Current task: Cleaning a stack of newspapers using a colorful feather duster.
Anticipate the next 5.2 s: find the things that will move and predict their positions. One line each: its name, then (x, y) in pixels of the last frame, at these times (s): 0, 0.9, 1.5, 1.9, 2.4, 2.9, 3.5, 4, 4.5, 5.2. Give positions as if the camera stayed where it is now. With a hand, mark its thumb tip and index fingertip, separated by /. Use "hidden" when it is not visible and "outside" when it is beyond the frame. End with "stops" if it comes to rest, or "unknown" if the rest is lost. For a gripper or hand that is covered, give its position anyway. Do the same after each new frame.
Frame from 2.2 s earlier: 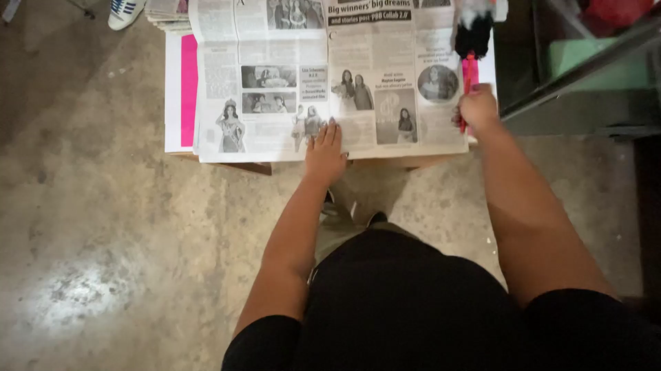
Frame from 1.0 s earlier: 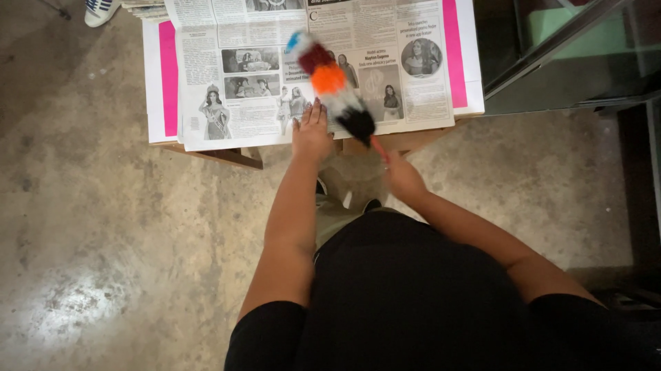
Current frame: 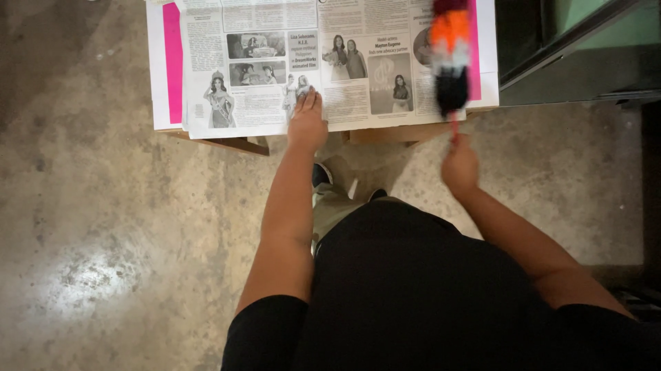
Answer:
colorful feather duster: (450, 67) outside outside outside outside outside (315, 64) (211, 106) (241, 104) (190, 107)
newspaper with 'PBBM: New Malampaya' headline and showbiz pages: (319, 39) outside outside outside outside (322, 3) (332, 7) (319, 23) (321, 34) (324, 28)
left hand: (325, 124)/(317, 96) (340, 76)/(329, 48) (339, 47)/(329, 13) (341, 49)/(330, 18) (341, 51)/(330, 18) (359, 58)/(354, 28) (308, 134)/(304, 131) (236, 169)/(225, 164) (253, 170)/(248, 167) (222, 170)/(212, 165)
right hand: (454, 150)/(453, 145) (404, 63)/(401, 63) (431, 28)/(442, 25) (389, 23)/(396, 17) (396, 59)/(398, 55) (429, 80)/(420, 80) (357, 121)/(342, 99) (340, 127)/(329, 113) (346, 132)/(330, 113) (347, 137)/(333, 117)

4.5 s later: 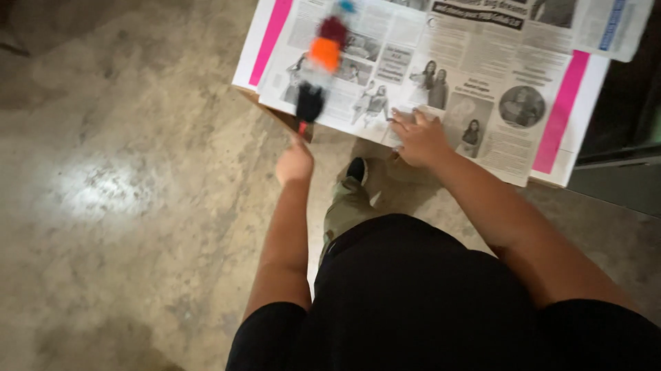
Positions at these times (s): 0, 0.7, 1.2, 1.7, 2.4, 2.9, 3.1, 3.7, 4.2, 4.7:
colorful feather duster: (316, 81) (271, 65) (426, 24) outside (365, 6) (293, 19) (298, 54) (240, 45) outside outside
newspaper with 'PBBM: New Malampaya' headline and showbiz pages: (418, 46) (425, 42) (433, 35) (425, 37) (425, 36) (424, 38) (425, 38) (429, 35) (435, 35) (447, 36)
left hand: (300, 147)/(295, 142) (273, 135)/(265, 126) (378, 80)/(380, 68) (328, 35)/(327, 25) (323, 70)/(323, 59) (268, 82)/(265, 78) (247, 92)/(249, 85) (221, 100)/(216, 99) (287, 50)/(283, 50) (423, 72)/(429, 68)
right hand: (401, 149)/(395, 125) (401, 154)/(396, 130) (397, 136)/(395, 125) (400, 127)/(393, 106) (401, 127)/(394, 105) (401, 127)/(394, 105) (402, 127)/(396, 106) (402, 126)/(396, 105) (403, 126)/(397, 102) (479, 112)/(479, 102)

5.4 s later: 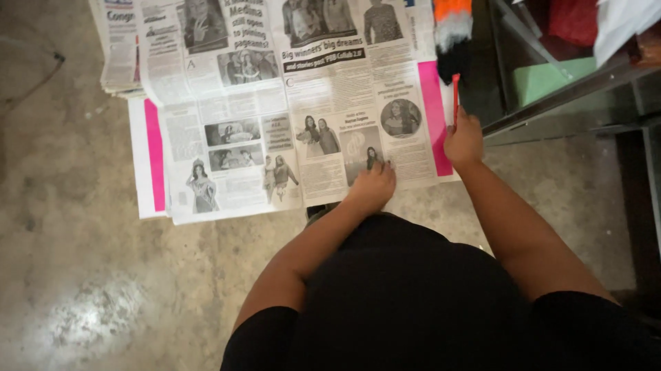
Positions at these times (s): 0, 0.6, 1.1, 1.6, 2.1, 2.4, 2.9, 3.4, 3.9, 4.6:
colorful feather duster: (453, 37) (437, 35) (431, 39) (431, 39) (431, 39) (431, 39) (431, 39) (431, 39) (426, 47) (386, 91)
newspaper with 'PBBM: New Malampaya' headline and showbiz pages: (286, 91) (273, 99) (200, 126) (200, 113) (214, 106) (223, 106) (240, 92) (314, 69) (318, 77) (306, 80)
left hand: (390, 177)/(389, 169) (318, 157)/(310, 153) (212, 215)/(208, 213) (176, 219)/(160, 223) (160, 135)/(143, 132) (165, 121)/(156, 124) (183, 105)/(181, 101) (261, 81)/(263, 84) (285, 156)/(281, 137) (292, 207)/(284, 186)
right hand: (450, 128)/(459, 109) (443, 113)/(453, 97) (361, 105)/(360, 97) (287, 87)/(284, 85) (272, 83)/(276, 87) (288, 82)/(288, 84) (296, 47)/(295, 31) (350, 87)/(367, 53) (427, 118)/(445, 99) (406, 171)/(408, 169)

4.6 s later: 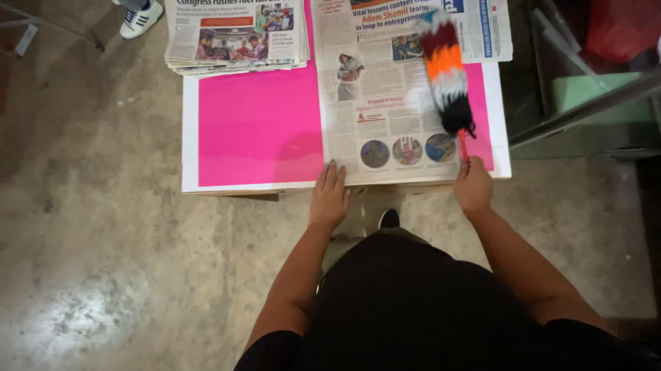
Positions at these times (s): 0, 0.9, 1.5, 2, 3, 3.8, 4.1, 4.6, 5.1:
colorful feather duster: (451, 91) (441, 130) (419, 142) (398, 145) (372, 129) (387, 45) (406, 5) (367, 19) (355, 76)
newspaper with 'PBBM: New Malampaya' headline and showbiz pages: (384, 68) (395, 94) (393, 103) (407, 105) (401, 67) (396, 74) (384, 64) (382, 66) (379, 76)
left hand: (348, 192)/(344, 169) (340, 201)/(336, 171) (334, 201)/(334, 173) (331, 198)/(333, 175) (339, 194)/(337, 170) (363, 133)/(348, 96) (361, 138)/(346, 95) (356, 136)/(343, 96) (327, 71)/(317, 72)
right hand: (464, 168)/(465, 166) (426, 206)/(430, 199) (449, 208)/(442, 212) (435, 219)/(429, 200) (398, 198)/(396, 189) (400, 121)/(396, 100) (414, 89)/(414, 76) (404, 85)/(400, 76) (404, 137)/(394, 125)

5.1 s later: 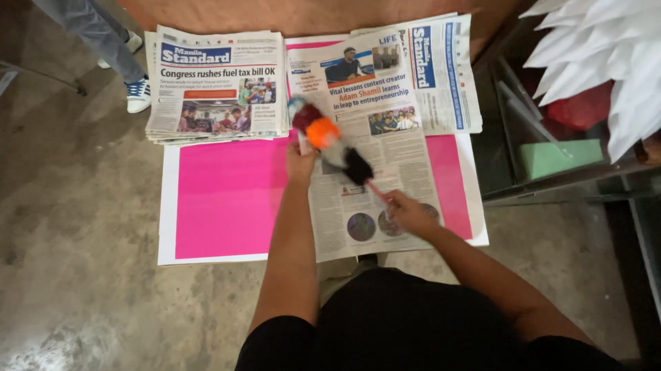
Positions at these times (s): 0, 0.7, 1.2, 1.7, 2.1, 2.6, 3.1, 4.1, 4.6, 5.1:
colorful feather duster: (342, 154) (434, 128) (350, 144) (336, 143) (311, 105) (311, 105) (311, 105) (311, 105) (298, 97) (316, 121)
newspaper with 'PBBM: New Malampaya' headline and showbiz pages: (364, 144) (349, 165) (297, 240) (256, 261) (250, 229) (329, 156) (432, 112) (419, 87) stops
newspaper with 'Congress rushes fuel tax bill OK' headline: (217, 82) (217, 82) (217, 82) (217, 82) (217, 82) (217, 82) (217, 82) (226, 112) (230, 110) (248, 126)
left hand: (313, 145)/(303, 143) (279, 183)/(281, 177) (221, 279)/(215, 282) (182, 325)/(176, 313) (189, 310)/(184, 309) (265, 225)/(258, 221) (369, 166)/(362, 159) (249, 162)/(237, 148) (214, 160)/(213, 152) (188, 177)/(150, 182)
right hand: (394, 209)/(383, 198) (441, 195)/(443, 185) (383, 207)/(382, 196) (360, 204)/(363, 196) (332, 204)/(342, 184) (382, 213)/(386, 203) (480, 155)/(488, 150) (351, 221)/(339, 212) (322, 173)/(327, 166) (352, 185)/(352, 184)

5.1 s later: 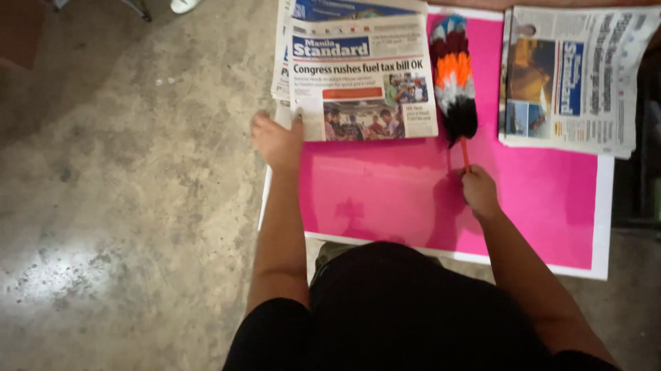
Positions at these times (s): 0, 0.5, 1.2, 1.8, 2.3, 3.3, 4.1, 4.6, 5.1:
colorful feather duster: (458, 98) (481, 99) (609, 206) (461, 214) (559, 239) (453, 228) (444, 225) (568, 237) (416, 227)
newspaper with 'Congress rushes fuel tax bill OK' headline: (362, 80) (354, 71) (481, 164) (482, 192) (484, 200) (493, 197) (491, 215) (489, 214) (495, 209)
left hand: (301, 118)/(264, 112) (303, 122)/(301, 115) (418, 185)/(410, 179) (409, 244)/(402, 220) (414, 259)/(408, 227) (409, 266)/(410, 230) (407, 260)/(393, 251) (407, 277)/(416, 248) (398, 271)/(399, 239)
right hand: (463, 177)/(459, 175) (482, 175)/(467, 176) (566, 272)/(559, 266) (467, 278)/(463, 273) (529, 297)/(526, 297) (444, 297)/(445, 285) (449, 288)/(447, 280) (525, 291)/(527, 288) (435, 286)/(434, 281)

